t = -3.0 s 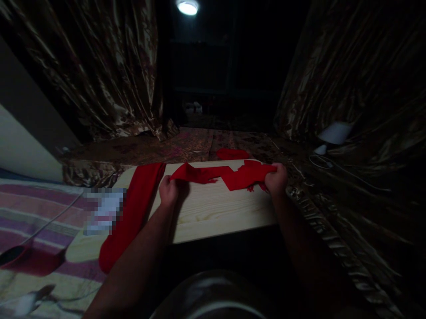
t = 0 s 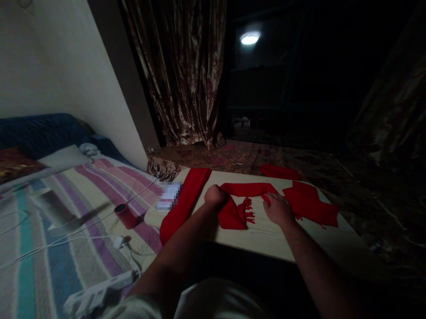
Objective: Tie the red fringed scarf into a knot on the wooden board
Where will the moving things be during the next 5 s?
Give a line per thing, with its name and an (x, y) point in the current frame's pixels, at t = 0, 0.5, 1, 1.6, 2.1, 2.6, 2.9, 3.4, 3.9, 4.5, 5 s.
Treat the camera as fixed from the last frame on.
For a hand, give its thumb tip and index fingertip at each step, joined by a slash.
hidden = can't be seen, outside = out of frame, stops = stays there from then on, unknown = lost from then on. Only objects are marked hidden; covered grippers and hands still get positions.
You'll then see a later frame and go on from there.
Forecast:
red fringed scarf: (256, 190) (263, 190) (259, 191) (257, 192) (258, 192) (257, 191) (256, 190) (250, 187) (249, 186) (248, 191) (246, 176)
left hand: (224, 192)/(220, 192) (247, 187)/(251, 178) (230, 185)/(228, 177) (222, 188)/(223, 182) (222, 188)/(223, 184) (223, 189)/(219, 180) (223, 191)/(220, 179) (215, 186)/(216, 181) (211, 184)/(212, 180) stops
right hand: (266, 201)/(263, 195) (265, 201)/(263, 194) (267, 199)/(266, 195) (244, 211)/(246, 200) (243, 215)/(241, 196) (262, 235)/(251, 217) (257, 216)/(256, 205) (253, 205)/(254, 195) (254, 197)/(255, 192) (255, 184)/(257, 182) (268, 175)/(265, 170)

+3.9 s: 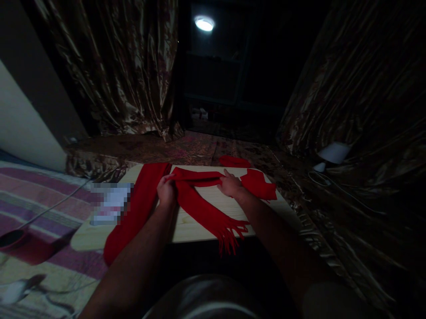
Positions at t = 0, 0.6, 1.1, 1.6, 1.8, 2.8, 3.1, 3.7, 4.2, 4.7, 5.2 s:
red fringed scarf: (213, 177) (212, 182) (211, 168) (217, 173) (218, 171) (218, 162) (218, 180) (214, 180) stops
right hand: (218, 187)/(218, 182) (218, 175)/(219, 173) (231, 166)/(228, 161) (253, 172)/(252, 172) (257, 169)/(258, 168) (277, 146)/(281, 147) unknown

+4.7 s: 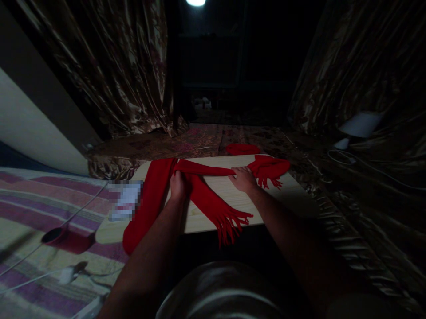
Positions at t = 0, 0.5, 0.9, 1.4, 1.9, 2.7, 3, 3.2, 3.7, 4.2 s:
red fringed scarf: (221, 171) (221, 171) (221, 172) (221, 171) (221, 171) (222, 172) (216, 172) (212, 170) (216, 166) (216, 166)
left hand: (179, 169)/(185, 170) (178, 169)/(185, 171) (179, 170)/(186, 173) (179, 170)/(185, 172) (179, 170)/(186, 173) (181, 171)/(185, 171) (184, 167)/(182, 160) (186, 169)/(186, 163) (175, 175)/(164, 169) (188, 168)/(183, 164)
right hand: (230, 176)/(231, 169) (231, 174)/(232, 170) (231, 174)/(232, 170) (232, 174)/(233, 170) (232, 174)/(233, 169) (232, 174)/(232, 166) (223, 179)/(221, 170) (219, 176)/(219, 168) stops

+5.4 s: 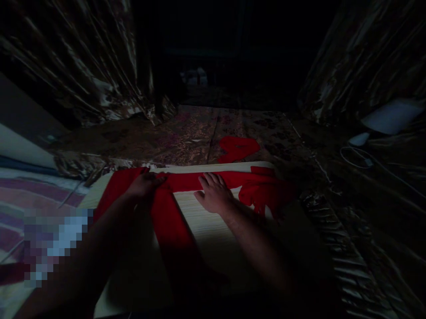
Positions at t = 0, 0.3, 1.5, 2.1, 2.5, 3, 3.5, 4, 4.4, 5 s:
left hand: (167, 179)/(162, 181) (168, 179)/(161, 182) (163, 180)/(161, 180) (153, 217)/(156, 208) (165, 226)/(167, 213) (165, 225)/(165, 213) (163, 225)/(166, 213) (165, 225)/(165, 211) (165, 225)/(165, 212) (168, 225)/(166, 206)
right hand: (197, 192)/(200, 177) (198, 192)/(199, 178) (202, 190)/(206, 180) (213, 227)/(215, 212) stops

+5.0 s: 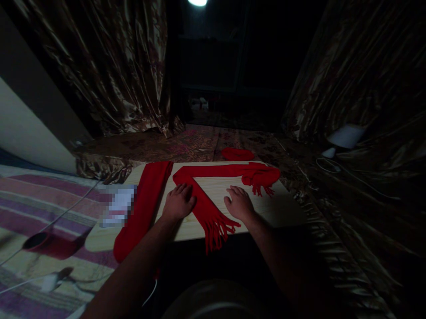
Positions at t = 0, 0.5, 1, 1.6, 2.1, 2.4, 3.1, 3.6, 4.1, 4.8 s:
left hand: (194, 196)/(190, 186) (195, 183)/(191, 171) stops
right hand: (226, 197)/(226, 190) (211, 204)/(209, 192) (203, 221)/(199, 202) (203, 220)/(199, 203) (203, 221)/(199, 202) (206, 228)/(201, 206) (248, 179)/(257, 174) (260, 156)/(261, 155) (264, 180)/(258, 182) (247, 169)/(242, 167)

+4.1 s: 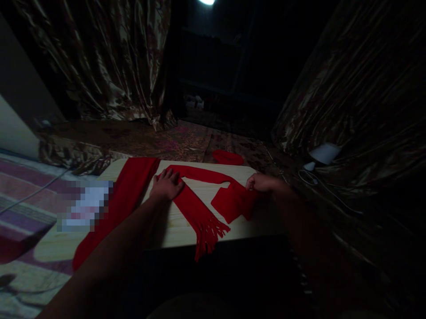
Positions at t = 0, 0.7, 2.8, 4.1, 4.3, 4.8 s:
red fringed scarf: (213, 176) (209, 165) (210, 170) stops
right hand: (253, 187)/(247, 189) (238, 174)/(233, 171) (220, 178)/(228, 175) (227, 171)/(227, 170) (230, 174)/(230, 172) (199, 206)/(195, 195)

